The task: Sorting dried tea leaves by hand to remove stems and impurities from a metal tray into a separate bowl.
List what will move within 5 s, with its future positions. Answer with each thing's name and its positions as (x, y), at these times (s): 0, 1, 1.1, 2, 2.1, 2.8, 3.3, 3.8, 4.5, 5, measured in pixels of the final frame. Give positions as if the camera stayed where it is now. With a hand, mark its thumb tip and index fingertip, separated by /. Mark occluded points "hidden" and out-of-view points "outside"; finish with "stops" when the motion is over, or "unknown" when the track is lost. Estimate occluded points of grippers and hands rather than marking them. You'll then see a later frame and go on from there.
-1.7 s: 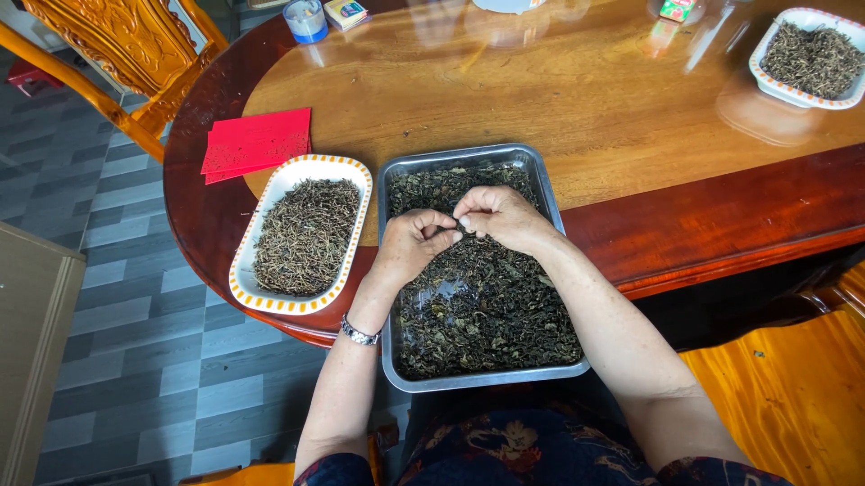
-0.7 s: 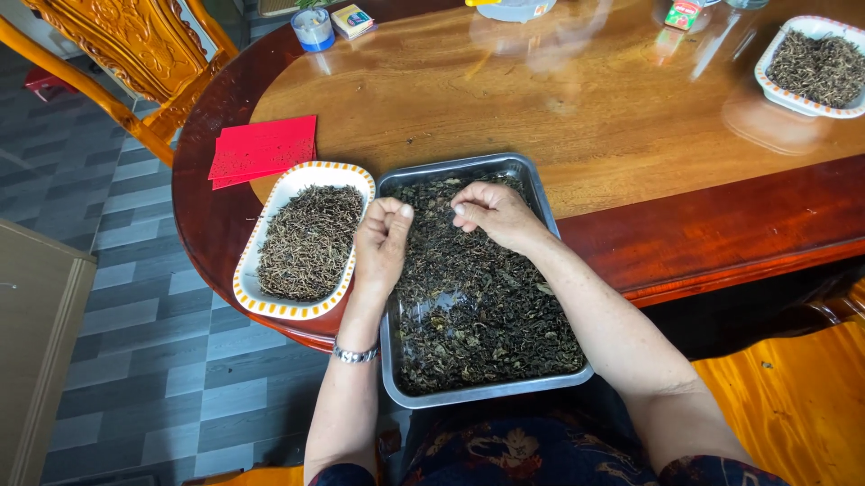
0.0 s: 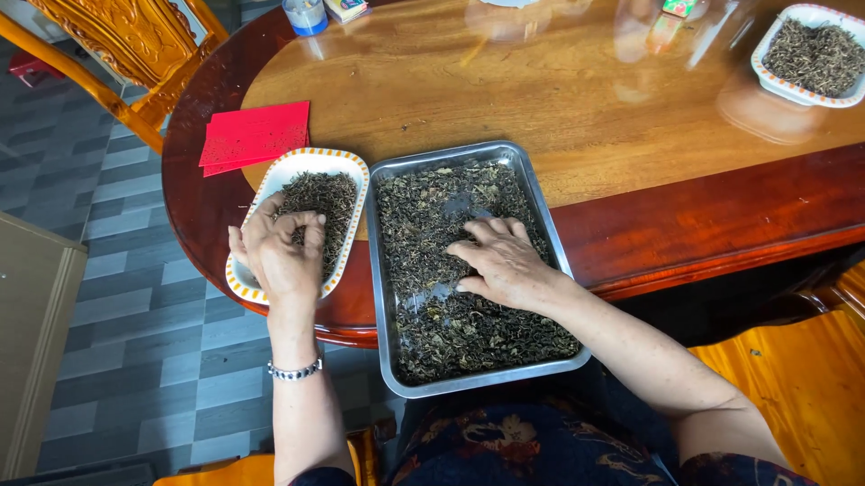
left hand: (317, 216)/(314, 223) (435, 260)/(427, 246) (439, 259)/(430, 244) (443, 195)/(438, 181) (457, 209)/(439, 183) (445, 202)/(445, 185) (431, 189)/(446, 169) (422, 175)/(420, 167) (452, 187)/(457, 185) (449, 204)/(453, 182)
right hand: (461, 287)/(456, 254) (435, 285)/(420, 248) (442, 267)/(425, 247) (453, 214)/(449, 194) (454, 207)/(449, 191) (489, 151)/(454, 179) (483, 157)/(472, 175) (492, 151)/(497, 152) (492, 156)/(495, 178) (486, 201)/(480, 189)

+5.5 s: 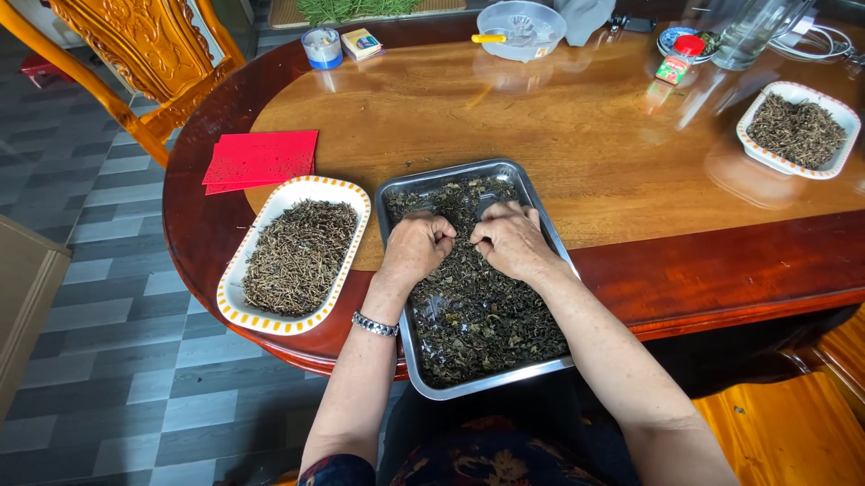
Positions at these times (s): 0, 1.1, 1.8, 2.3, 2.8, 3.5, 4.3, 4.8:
left hand: (450, 243)/(455, 237) (470, 229)/(471, 221) (448, 255)/(449, 249) (442, 227)/(446, 223) (434, 217)/(445, 210) (455, 225)/(459, 206) (441, 197)/(443, 189) (450, 211)/(453, 201)
right hand: (480, 249)/(476, 246) (471, 228)/(467, 222) (468, 267)/(470, 249) (475, 237)/(474, 232) (475, 261)/(473, 254) (477, 222)/(470, 221) (469, 242)/(464, 235) (494, 229)/(490, 223)

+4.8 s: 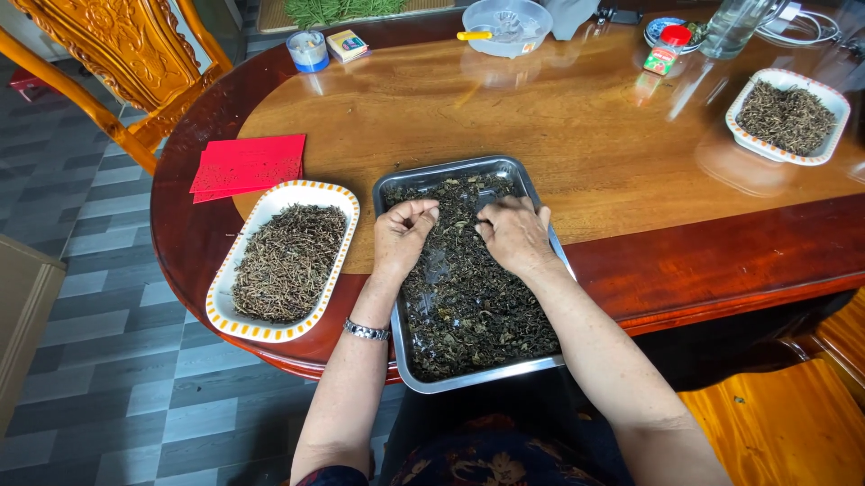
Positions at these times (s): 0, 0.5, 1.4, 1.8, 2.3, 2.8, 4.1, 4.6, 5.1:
left hand: (438, 211)/(440, 202) (452, 227)/(452, 214) (435, 232)/(439, 222) (436, 229)/(440, 219) (425, 247)/(432, 240) (428, 251)/(435, 242) (429, 247)/(432, 240) (428, 248)/(429, 246) (429, 206)/(429, 207)
right hand: (483, 228)/(479, 222) (470, 229)/(467, 221) (460, 239)/(455, 239) (463, 246)/(464, 250) (462, 251)/(459, 250) (461, 251)/(463, 252) (459, 248)/(461, 245) (449, 249)/(448, 249) (452, 231)/(455, 232)

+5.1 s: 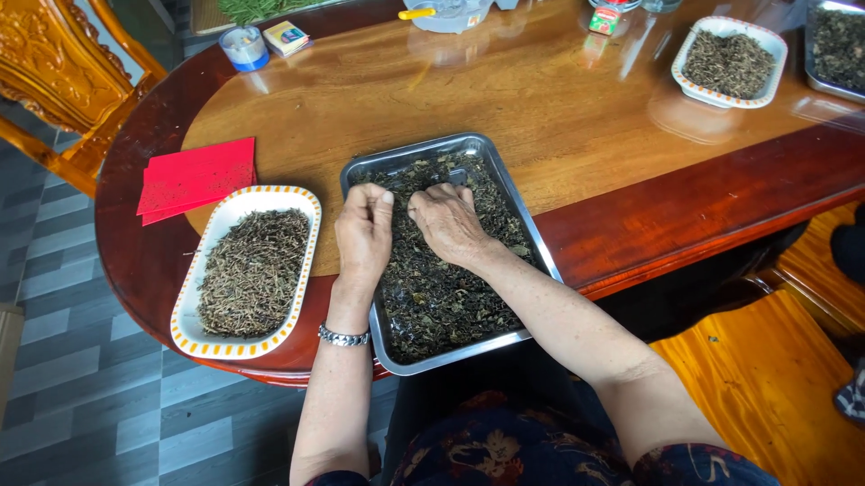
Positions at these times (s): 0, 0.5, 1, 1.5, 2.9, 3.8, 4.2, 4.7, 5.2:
small bunch of tea stems: hidden (406, 206) (386, 219) (369, 210) (409, 218) (414, 219) (410, 218) (413, 216) (405, 213)
left hand: (386, 194)/(385, 195) (394, 200)/(393, 200) (386, 198)/(401, 191) (365, 191)/(374, 183) (424, 224)/(418, 201) (417, 223)/(422, 216) (412, 225)/(417, 216) (414, 218)/(416, 212) (409, 212)/(410, 212)
right hand: (414, 217)/(417, 217) (414, 205)/(410, 200) (404, 204)/(396, 200) (415, 265)/(408, 255) (422, 204)/(418, 201) (440, 239)/(434, 237) (437, 248)/(433, 241) (429, 224)/(428, 226) (437, 206)/(433, 202)

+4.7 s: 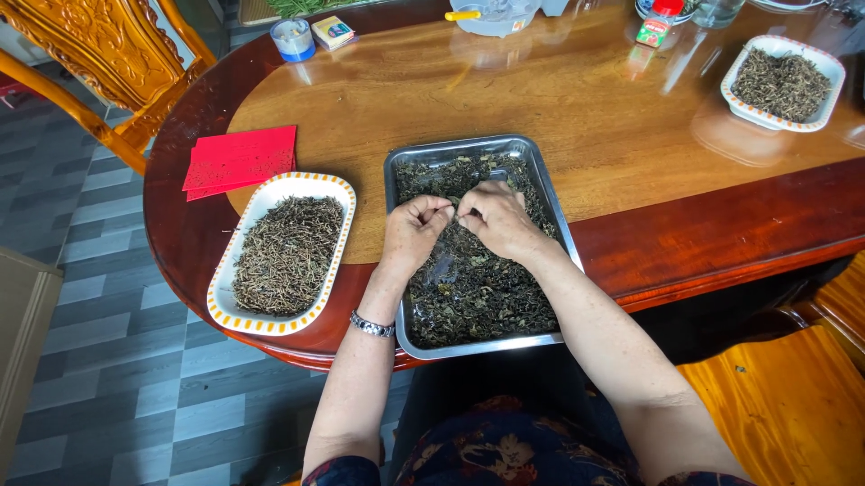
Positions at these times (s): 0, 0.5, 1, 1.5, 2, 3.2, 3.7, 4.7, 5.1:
small bunch of tea stems: (450, 211) (443, 207) (438, 205) (438, 210) (426, 207) (438, 205) (445, 209) (439, 207) (436, 201)
left hand: (450, 213)/(454, 207) (446, 206)/(448, 206) (439, 204)/(442, 207) (434, 198)/(435, 201) (427, 200)/(433, 194) (441, 204)/(443, 208) (450, 209)/(451, 224) (434, 208)/(445, 200) (435, 201)/(443, 195)
right hand: (465, 220)/(464, 222) (475, 202)/(471, 199) (462, 216)/(466, 211) (468, 219)/(464, 212) (467, 217)/(463, 222) (479, 198)/(474, 194) (477, 214)/(475, 213) (470, 208)/(460, 204) (484, 199)/(476, 194)

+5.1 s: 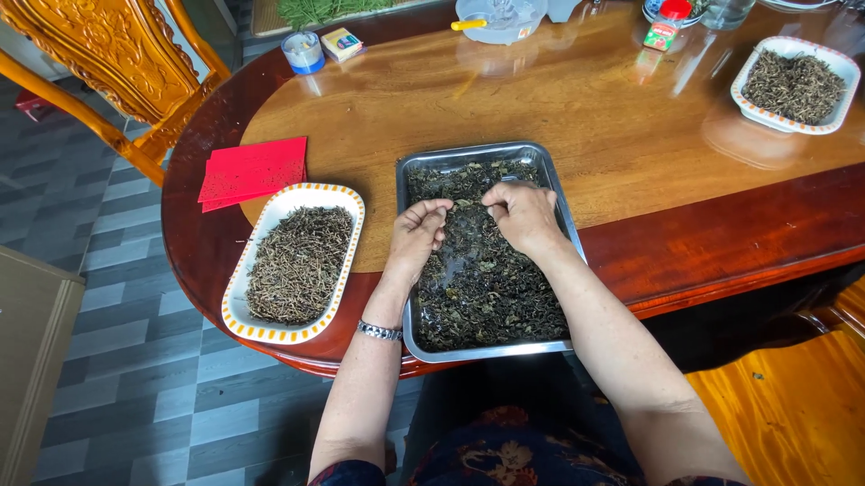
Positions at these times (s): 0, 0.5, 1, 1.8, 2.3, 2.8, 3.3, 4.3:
small bunch of tea stems: (442, 211) (436, 207) (435, 208) (426, 208) (415, 210) (427, 206) (445, 210) (455, 213)
left hand: (441, 211)/(449, 205) (437, 205)/(445, 199) (436, 204)/(444, 198) (427, 197)/(426, 200) (415, 202)/(417, 194) (429, 204)/(435, 195) (448, 208)/(448, 200) (457, 206)/(453, 204)
right hand: (490, 209)/(482, 204) (465, 244)/(458, 243) (467, 238)/(465, 240) (469, 225)/(475, 225) (449, 266)/(454, 218) (471, 191)/(468, 187) (484, 248)/(476, 241) (466, 219)/(459, 210)

